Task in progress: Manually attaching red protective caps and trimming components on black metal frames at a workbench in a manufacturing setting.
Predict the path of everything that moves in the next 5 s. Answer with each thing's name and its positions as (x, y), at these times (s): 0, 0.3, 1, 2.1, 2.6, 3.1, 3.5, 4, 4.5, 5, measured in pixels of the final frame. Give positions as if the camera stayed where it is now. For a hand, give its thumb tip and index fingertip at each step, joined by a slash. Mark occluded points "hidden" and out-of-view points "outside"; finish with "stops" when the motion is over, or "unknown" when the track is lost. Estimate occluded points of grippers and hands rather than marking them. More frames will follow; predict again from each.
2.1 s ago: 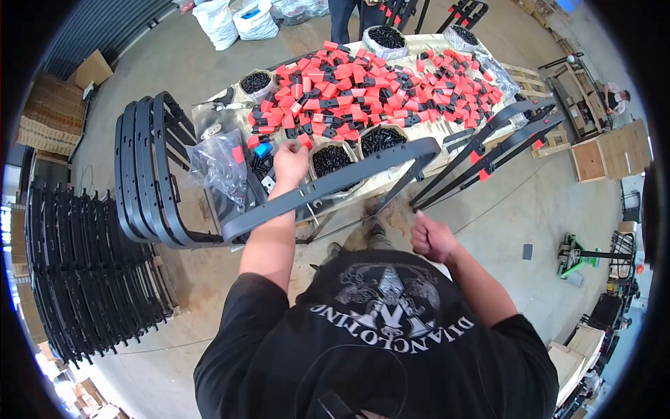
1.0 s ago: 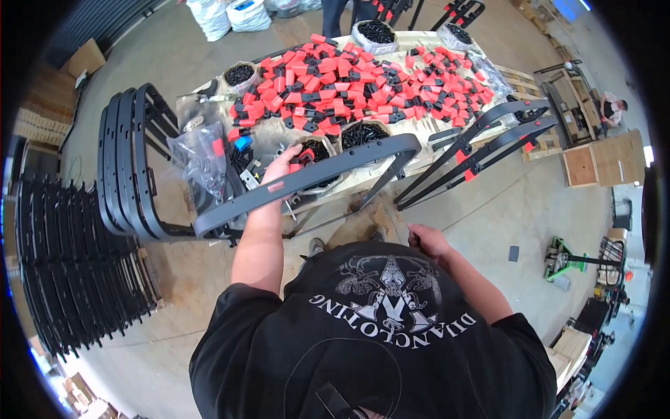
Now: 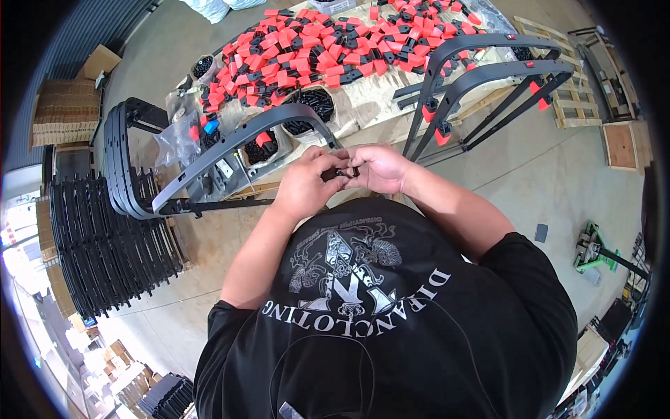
red and black plastic latch: hidden hidden (314, 205) (340, 164) (343, 165) (339, 158) (339, 156) (338, 156) (336, 151) (340, 159)
small black bolt: hidden hidden (356, 171) hidden (340, 140) stops
left hand: (341, 183)/(340, 164) (335, 182)/(331, 175) (322, 196)/(322, 201) (345, 162)/(347, 158) (349, 164)/(352, 160) (345, 158)/(347, 152) (342, 157)/(341, 155) (345, 161)/(342, 159) (342, 153)/(333, 150) (347, 162)/(342, 163)
right hand: (353, 161)/(331, 158) (341, 166)/(340, 174) (361, 168)/(365, 172) (346, 140)/(346, 147) (342, 135)/(344, 138) (338, 135)/(340, 138) (340, 133)/(344, 138) (340, 132)/(344, 139) (343, 136)/(349, 140) (342, 136)/(342, 142)

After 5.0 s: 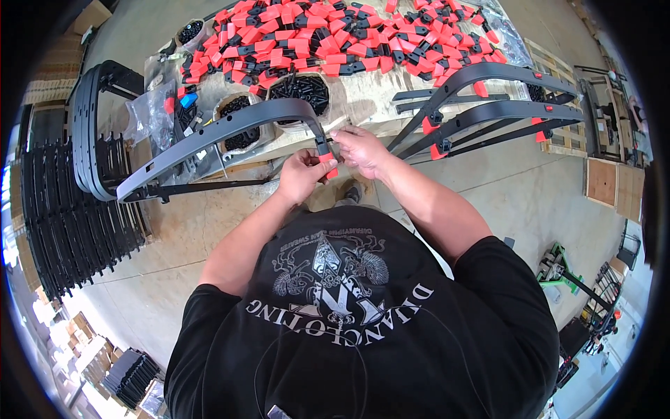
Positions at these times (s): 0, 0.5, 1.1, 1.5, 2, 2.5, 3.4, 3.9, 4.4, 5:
red and black plastic latch: (327, 158) (324, 157) (320, 151) (313, 151) (304, 148) (311, 149) (324, 155) stops
small black bolt: (330, 140) hidden hidden hidden (367, 193) (356, 177) (329, 140) hidden hidden hidden
left hand: (333, 163)/(327, 162) (328, 161)/(327, 161) (331, 158)/(329, 153) (325, 157)/(321, 153) (321, 150)/(319, 156) (330, 157)/(320, 156) (332, 166)/(328, 162) stops
right hand: (333, 134)/(332, 140) (330, 134)/(327, 141) (330, 131)/(329, 146) (369, 156)/(363, 168) (370, 189)/(370, 201) (352, 143)/(346, 147) (329, 131)/(326, 137) (327, 133)/(324, 143) (333, 134)/(330, 142) (329, 136)/(331, 149)

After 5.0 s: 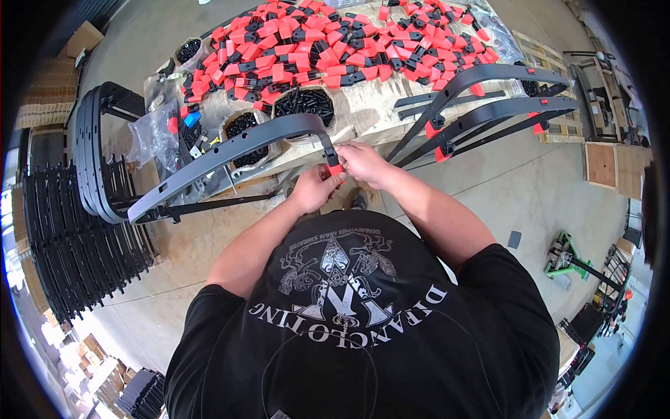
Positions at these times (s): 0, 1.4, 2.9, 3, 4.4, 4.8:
left hand: (345, 176)/(337, 182) (333, 185)/(329, 176) (320, 149)/(318, 162) (320, 148)/(318, 163) (322, 152)/(323, 159) (330, 205)/(330, 192)
right hand: (337, 147)/(340, 160) (337, 171)/(332, 179) (337, 156)/(345, 153) (337, 156)/(344, 153) (334, 153)/(341, 150) (325, 164)/(315, 181)

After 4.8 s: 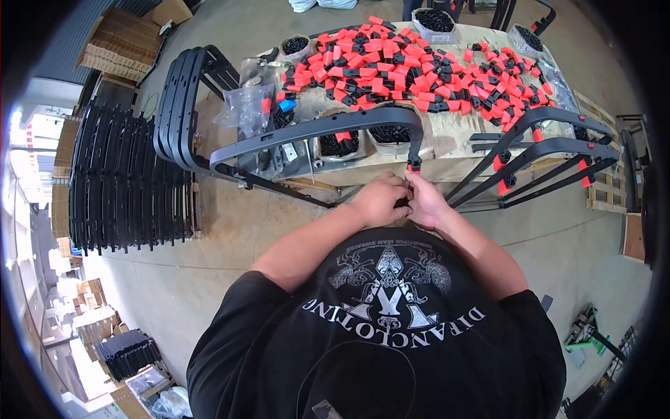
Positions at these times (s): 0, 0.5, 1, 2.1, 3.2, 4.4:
red and black plastic latch: (342, 136) (342, 136) hidden (352, 130) (268, 208) (261, 199)
small black bolt: hidden hidden hidden (268, 204) (251, 192) (253, 189)
left hand: (406, 206)/(408, 195) (308, 213)/(310, 205) (280, 204)/(281, 197) (269, 208)/(271, 206) (247, 193)/(254, 191) (246, 187)/(249, 190)
right hand: (408, 171)/(396, 184) (319, 187)/(311, 194) (281, 178)/(273, 189) (349, 138)/(357, 138) (262, 214)/(267, 207) (256, 204)/(259, 196)

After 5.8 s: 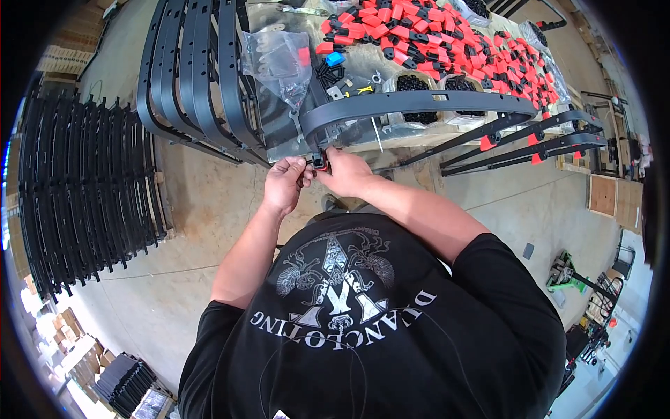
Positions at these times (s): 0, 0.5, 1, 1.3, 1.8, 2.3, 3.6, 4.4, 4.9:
right hand: (320, 174)/(332, 163) (310, 179)/(314, 176) (313, 188)/(317, 179) (315, 187)/(316, 180) (316, 184)/(315, 180) (320, 191)/(321, 187) (320, 189)/(319, 183) (327, 183)/(324, 181) (322, 186)/(318, 184)

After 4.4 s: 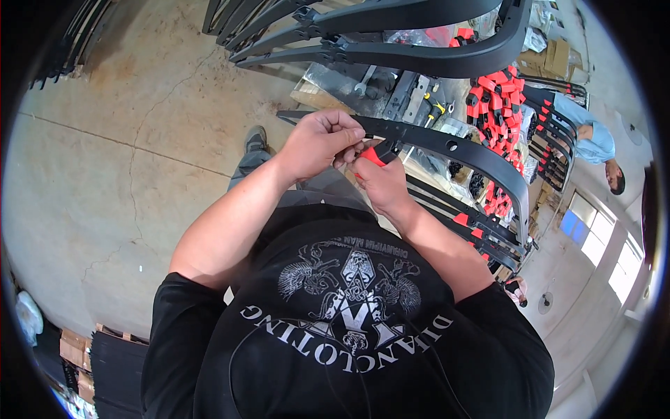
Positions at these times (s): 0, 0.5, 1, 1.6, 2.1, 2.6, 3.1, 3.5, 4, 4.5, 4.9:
red and black plastic latch: (377, 156) (380, 158) (379, 159) (373, 158) (371, 152) (377, 151) (374, 151) (367, 148) (361, 148) stops
left hand: (359, 133)/(359, 137) (369, 138)/(368, 142) (379, 137)/(374, 142) (371, 138)/(366, 142) (370, 130)/(364, 135) (375, 129)/(369, 133) (372, 126)/(366, 130) (369, 130)/(365, 133) (369, 132)/(366, 138) (369, 125)/(358, 138) (366, 119)/(355, 141)
right hand: (352, 163)/(352, 159) (355, 167)/(354, 162) (352, 168)/(359, 166) (350, 167)/(350, 164) (348, 171)/(352, 174) (350, 170)/(356, 175) (348, 168)/(355, 172) (344, 164)/(343, 162) stops

